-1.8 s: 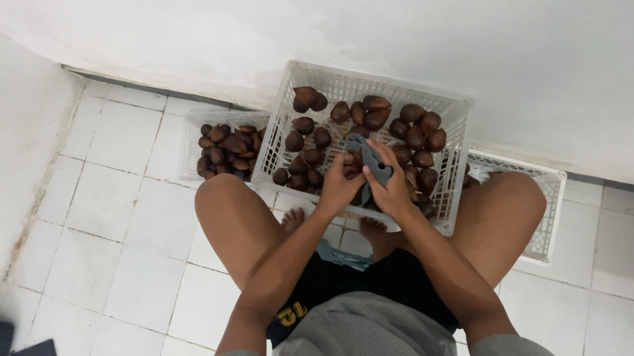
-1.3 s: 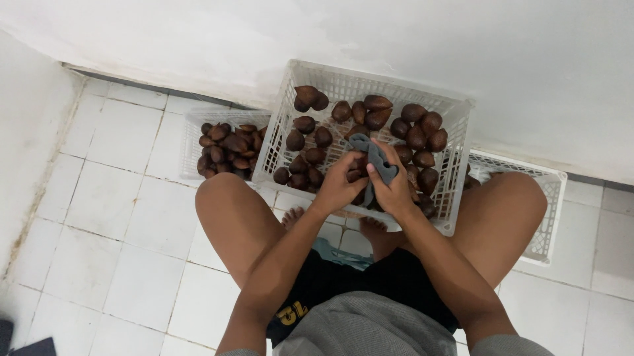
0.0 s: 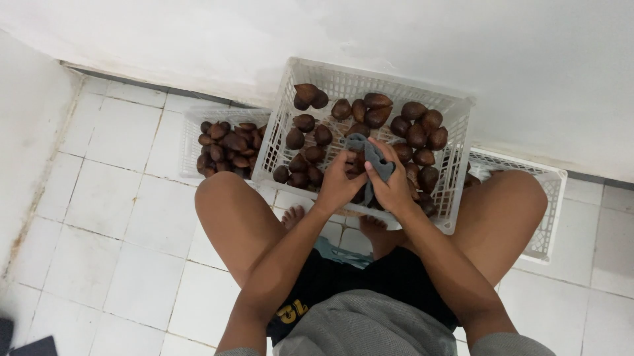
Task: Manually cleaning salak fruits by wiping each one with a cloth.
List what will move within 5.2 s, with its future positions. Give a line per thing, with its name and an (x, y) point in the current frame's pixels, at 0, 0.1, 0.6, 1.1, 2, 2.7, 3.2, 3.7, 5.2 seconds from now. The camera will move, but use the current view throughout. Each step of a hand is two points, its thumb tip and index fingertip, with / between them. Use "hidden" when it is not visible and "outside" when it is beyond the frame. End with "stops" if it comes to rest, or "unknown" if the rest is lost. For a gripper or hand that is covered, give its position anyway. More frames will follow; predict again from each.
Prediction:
left hand: (369, 170)/(361, 157) (369, 169)/(361, 158) (371, 169)/(362, 159) (371, 168)/(363, 160) (371, 169)/(363, 158) (371, 177)/(368, 160) (371, 173)/(370, 158) (370, 164)/(364, 153) (358, 156)/(350, 149)

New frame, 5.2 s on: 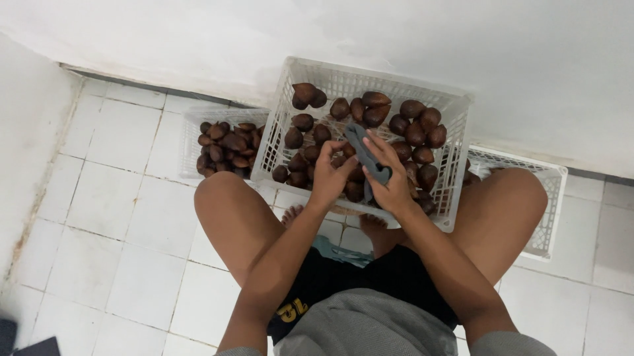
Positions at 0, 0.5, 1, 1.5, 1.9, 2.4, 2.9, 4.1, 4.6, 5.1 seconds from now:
left hand: (356, 154)/(348, 147) (342, 144)/(341, 143) (352, 148)/(350, 143) (337, 140)/(337, 137) (351, 148)/(350, 147) (331, 140)/(332, 143) (332, 140)/(332, 140) (329, 141)/(337, 140) (349, 153)/(348, 147) (345, 153)/(347, 147)
right hand: (364, 162)/(364, 136) (358, 162)/(355, 140) (361, 163)/(358, 140) (357, 164)/(353, 144) (360, 163)/(355, 141) (356, 166)/(350, 143) (356, 166)/(350, 145) (357, 164)/(351, 142) (362, 162)/(356, 140) (362, 162)/(357, 140)

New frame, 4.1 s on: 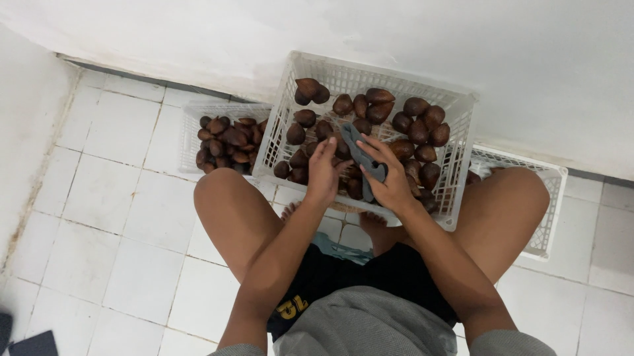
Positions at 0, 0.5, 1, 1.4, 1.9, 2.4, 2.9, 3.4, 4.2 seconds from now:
brown salak fruit: (341, 150) (348, 158) (349, 157) (344, 153) (349, 159) (339, 151) (345, 157) (347, 157) (328, 140)
left hand: (334, 137)/(341, 137) (354, 150)/(352, 144) (349, 150)/(351, 144) (338, 141)/(336, 135) (353, 151)/(353, 143) (334, 139)/(333, 138) (340, 146)/(341, 138) (345, 145)/(347, 141) (318, 131)/(316, 134)

